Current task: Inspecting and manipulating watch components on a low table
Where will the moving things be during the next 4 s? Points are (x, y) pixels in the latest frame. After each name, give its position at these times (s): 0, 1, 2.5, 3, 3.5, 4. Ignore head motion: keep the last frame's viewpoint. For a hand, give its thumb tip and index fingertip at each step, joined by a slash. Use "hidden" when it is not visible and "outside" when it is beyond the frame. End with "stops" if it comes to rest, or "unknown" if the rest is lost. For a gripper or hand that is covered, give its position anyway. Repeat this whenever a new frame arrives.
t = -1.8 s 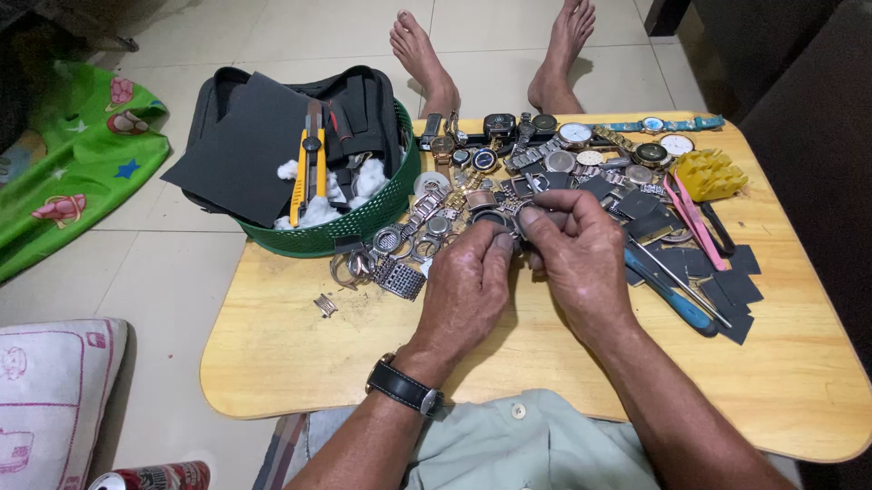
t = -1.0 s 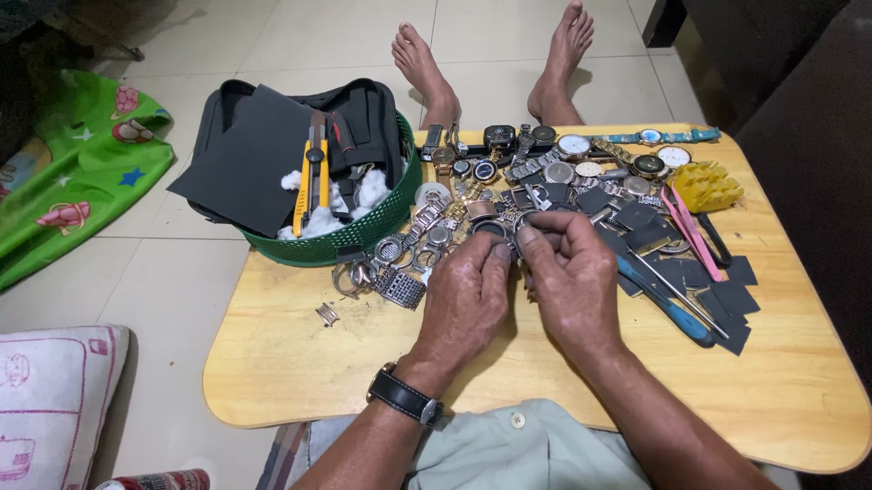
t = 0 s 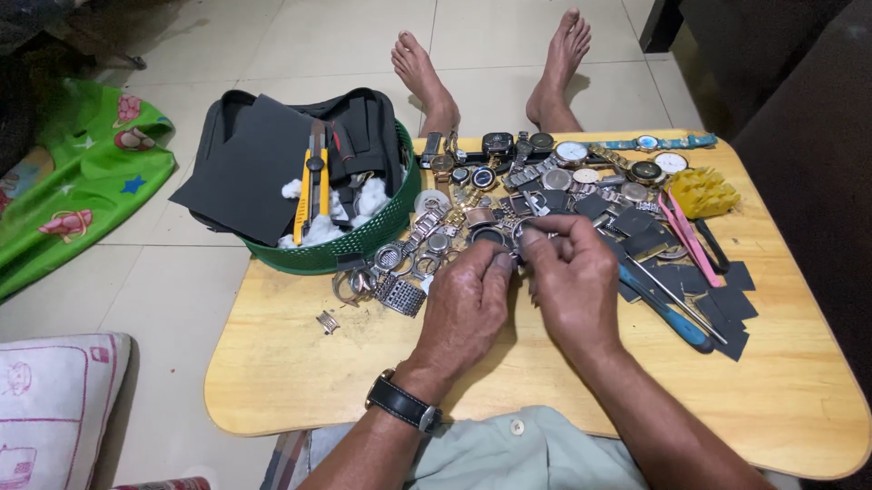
thin metal bezel ring: (523, 233) (525, 235) (521, 237) (524, 236) (523, 232) (508, 243)

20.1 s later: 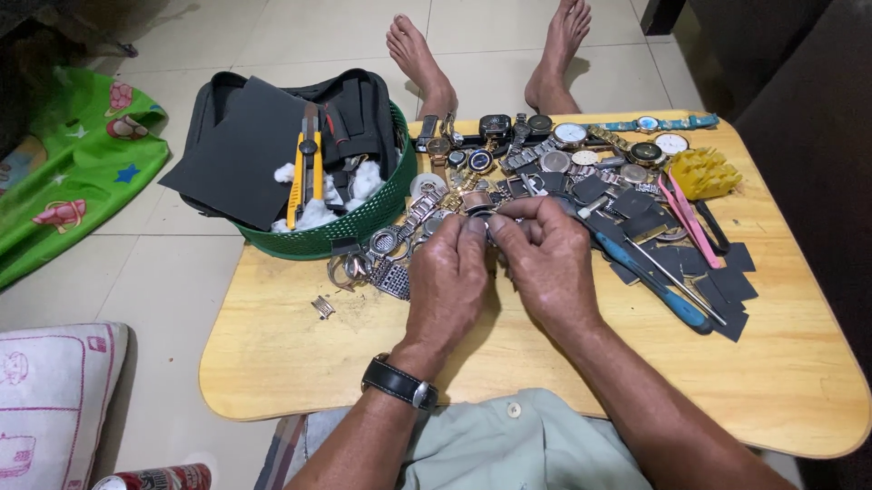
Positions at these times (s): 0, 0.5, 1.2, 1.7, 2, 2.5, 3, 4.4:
left hand: (469, 221)/(485, 239) (474, 224)/(486, 245) (481, 227)/(497, 246) (480, 226)/(491, 248) (471, 223)/(491, 241) (488, 226)/(495, 246) (473, 220)/(495, 241) (499, 223)/(503, 244)

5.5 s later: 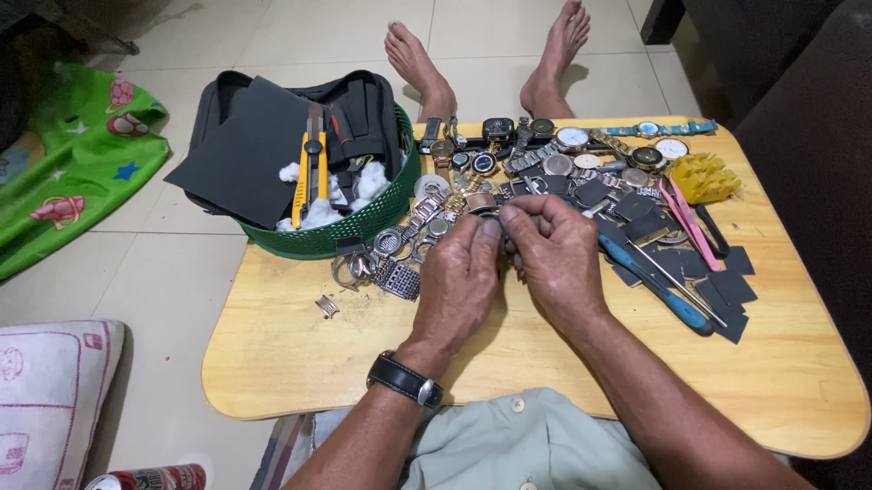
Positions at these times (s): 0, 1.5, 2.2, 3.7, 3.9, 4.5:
thin metal bezel ring: (493, 214) (491, 212) (493, 217) (497, 216) (518, 218) (494, 216)
left hand: (484, 221)/(503, 241) (503, 215)/(503, 245) (476, 225)/(495, 238) (483, 226)/(499, 238) stops
right hand: (501, 209)/(504, 205) (508, 209)/(502, 203) (502, 214)/(499, 208) (506, 209)/(501, 202) (530, 197)/(523, 195) (502, 213)/(499, 214)

